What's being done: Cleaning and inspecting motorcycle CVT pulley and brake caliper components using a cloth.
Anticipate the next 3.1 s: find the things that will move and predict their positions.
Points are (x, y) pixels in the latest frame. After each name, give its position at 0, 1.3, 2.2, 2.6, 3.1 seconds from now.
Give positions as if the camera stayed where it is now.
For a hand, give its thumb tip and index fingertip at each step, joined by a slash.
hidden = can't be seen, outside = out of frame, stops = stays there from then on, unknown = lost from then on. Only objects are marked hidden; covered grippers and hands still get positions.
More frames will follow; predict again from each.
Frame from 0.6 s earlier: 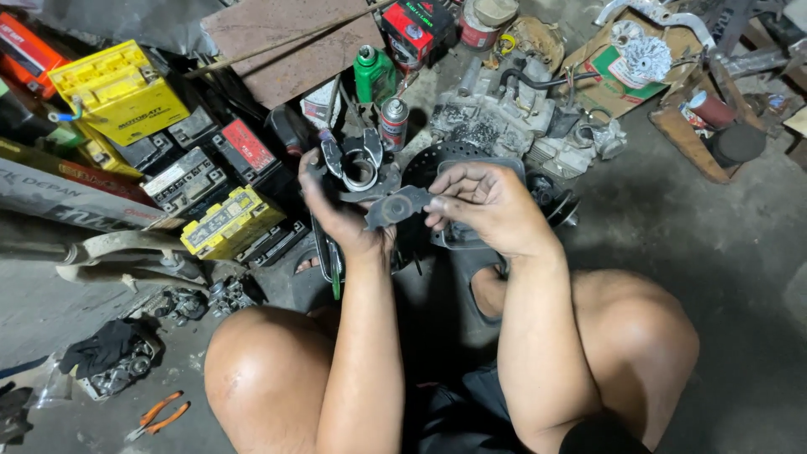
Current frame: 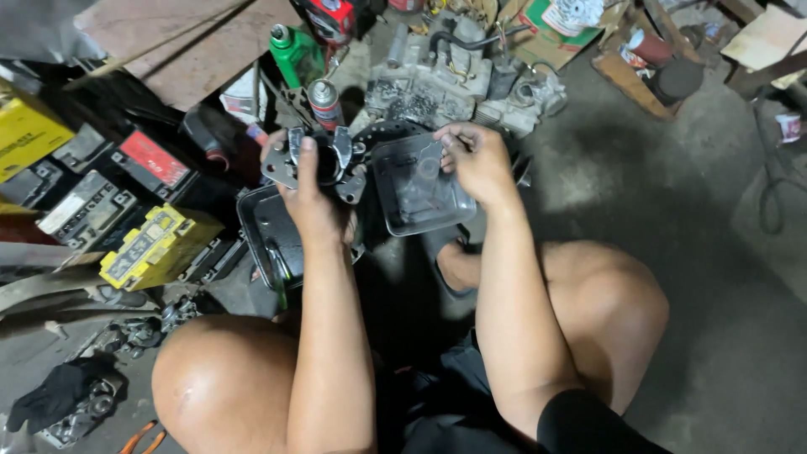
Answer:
metal brake caliper with bracket: (318, 161) (314, 163) (294, 186) (244, 205) (204, 221)
left hand: (302, 138)/(278, 137) (302, 140)/(281, 137) (206, 191)/(248, 149) (162, 234)/(182, 191) (127, 265)/(138, 216)
right hand: (446, 137)/(439, 135) (444, 184)/(443, 176) (361, 182)/(355, 168) (299, 241)/(294, 179) (247, 246)/(238, 224)

